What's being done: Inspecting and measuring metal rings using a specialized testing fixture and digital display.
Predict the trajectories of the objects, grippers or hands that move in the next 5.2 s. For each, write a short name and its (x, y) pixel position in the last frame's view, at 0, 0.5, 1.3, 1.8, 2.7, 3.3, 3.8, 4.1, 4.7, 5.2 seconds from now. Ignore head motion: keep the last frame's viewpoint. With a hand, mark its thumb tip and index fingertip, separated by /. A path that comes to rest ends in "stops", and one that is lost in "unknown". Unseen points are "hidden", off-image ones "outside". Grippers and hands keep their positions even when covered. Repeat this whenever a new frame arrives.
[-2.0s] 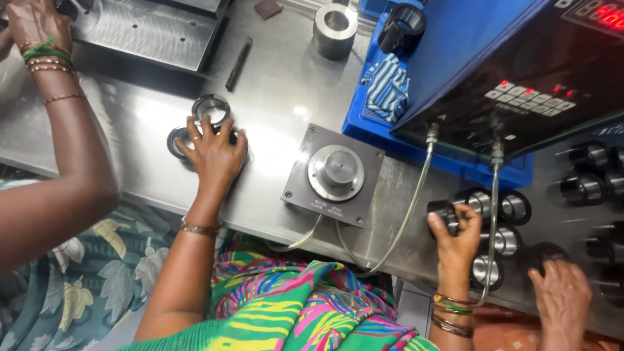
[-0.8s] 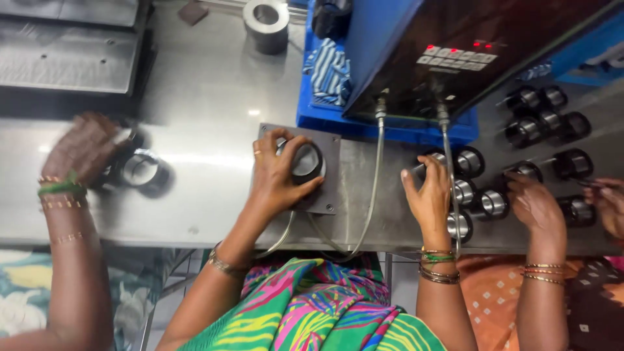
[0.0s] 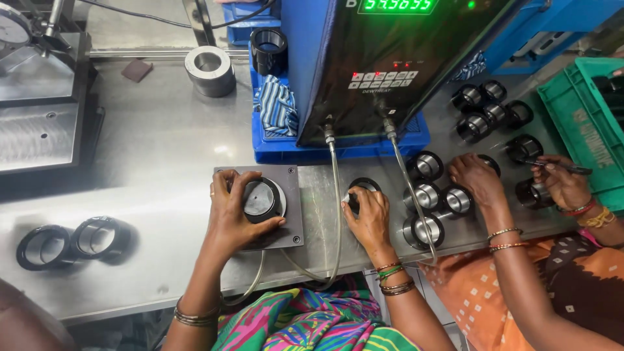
black metal ring: (259, 199) (256, 201) (169, 172) (136, 185) stops
blue and white striped cloth: (276, 105) (276, 105) (276, 105) (276, 105) (220, 184) (292, 220) (241, 169) (264, 181) (250, 174) (229, 164)
left hand: (278, 221)/(256, 176) (269, 227)/(260, 182) (198, 181)/(163, 161) (259, 139)/(254, 104) (240, 220)/(226, 187) (291, 244)/(294, 221) (181, 219)/(222, 189) (186, 215)/(225, 190) (171, 216)/(215, 193) (173, 214)/(210, 191)
right hand: (343, 204)/(351, 191) (343, 202)/(350, 190) (341, 204)/(347, 191) (343, 201)/(349, 190) (340, 202)/(344, 190) (304, 238)/(310, 204) (252, 191)/(243, 167) (253, 234)/(262, 191) (244, 208)/(241, 183) (218, 191)/(222, 186)

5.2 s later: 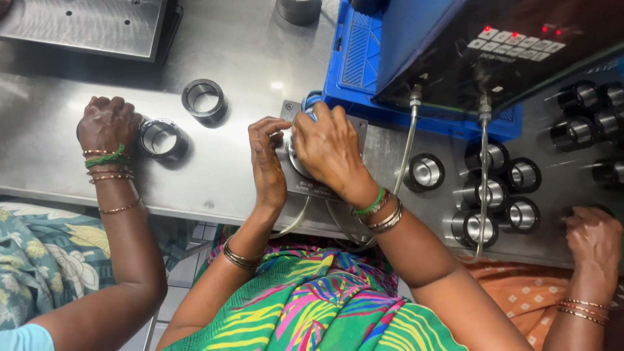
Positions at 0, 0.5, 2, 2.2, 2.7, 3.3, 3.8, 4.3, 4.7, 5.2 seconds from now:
black metal ring: (424, 172) (424, 172) (424, 172) (424, 172) (428, 173) (453, 167) (336, 141) (331, 146) stops
blue and white striped cloth: (313, 103) (350, 133) (348, 141) (354, 202) (378, 64) (367, 59) stops
left hand: (253, 143)/(289, 128) (251, 141)/(284, 129) (375, 205)/(370, 149) (388, 157)/(383, 164) (401, 1)/outside (313, 108)/(323, 99) (291, 107)/(308, 92) (292, 105)/(312, 94) stops
right hand: (296, 130)/(300, 125) (345, 144)/(341, 123) (386, 162)/(366, 140) (378, 199)/(341, 188) (431, 189)/(456, 164) (437, 177)/(471, 147) (318, 170)/(343, 112) (315, 170)/(333, 118) stops

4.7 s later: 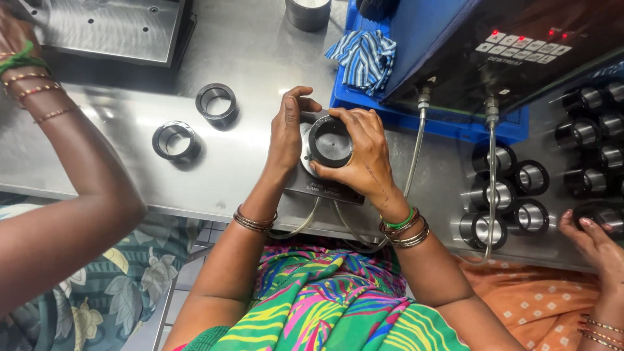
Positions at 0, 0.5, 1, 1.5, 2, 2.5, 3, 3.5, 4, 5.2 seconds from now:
black metal ring: (331, 142) (332, 144) (334, 144) (335, 150) (331, 150) (336, 150) (235, 135) (202, 136) (190, 133) (190, 133)
black metal ring: (497, 194) (497, 194) (497, 194) (497, 194) (430, 172) (431, 172) (435, 161) (329, 143) (335, 144) (330, 144)
left hand: (287, 101)/(311, 92) (286, 103)/(313, 94) (353, 170)/(337, 120) (349, 178)/(336, 125) (339, 180)/(338, 130) (354, 171)/(350, 130) (257, 144)/(233, 126) (227, 131)/(213, 122) (321, 129)/(317, 122) (313, 130)/(315, 120)
right hand: (314, 164)/(330, 114) (313, 165)/(330, 114) (431, 152)/(450, 135) (440, 173)/(469, 157) (413, 180)/(430, 159) (410, 182)/(450, 154) (416, 176)/(450, 140) (310, 168)/(332, 119) (320, 166)/(337, 116) (318, 174)/(344, 113)

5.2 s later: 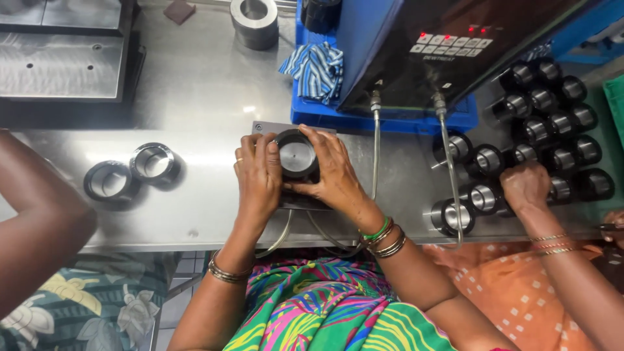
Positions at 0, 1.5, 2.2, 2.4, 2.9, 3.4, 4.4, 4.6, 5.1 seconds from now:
black metal ring: (295, 156) (295, 153) (300, 159) (295, 156) (300, 146) (297, 157) (326, 139) (317, 148) (296, 160)
left hand: (274, 146)/(275, 135) (289, 147)/(280, 139) (290, 153)/(278, 147) (286, 147)/(279, 144) (291, 133)/(285, 129) (286, 136)/(285, 142) (303, 159)/(293, 110) (309, 151)/(296, 126) (283, 139)/(281, 138)
right hand: (285, 187)/(301, 125) (278, 181)/(294, 125) (307, 156)/(305, 146) (305, 152)/(298, 140) (311, 129)/(303, 127) (289, 184)/(292, 128) (377, 115)/(306, 116) (357, 117)/(300, 134) (286, 184)/(295, 124)

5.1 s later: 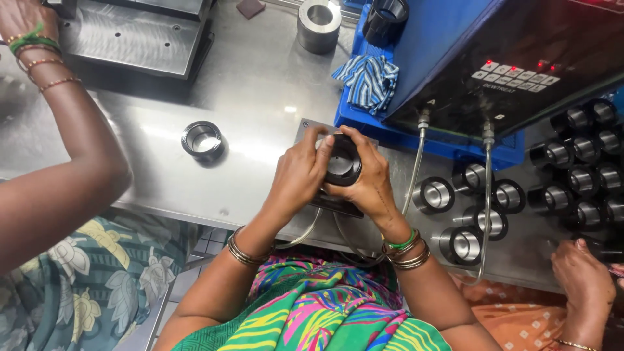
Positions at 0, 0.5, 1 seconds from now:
left hand: (330, 137)/(326, 137) (327, 142)/(324, 143) (345, 188)/(342, 141)
right hand: (322, 181)/(344, 126) (318, 180)/(338, 130) (422, 180)/(440, 171)

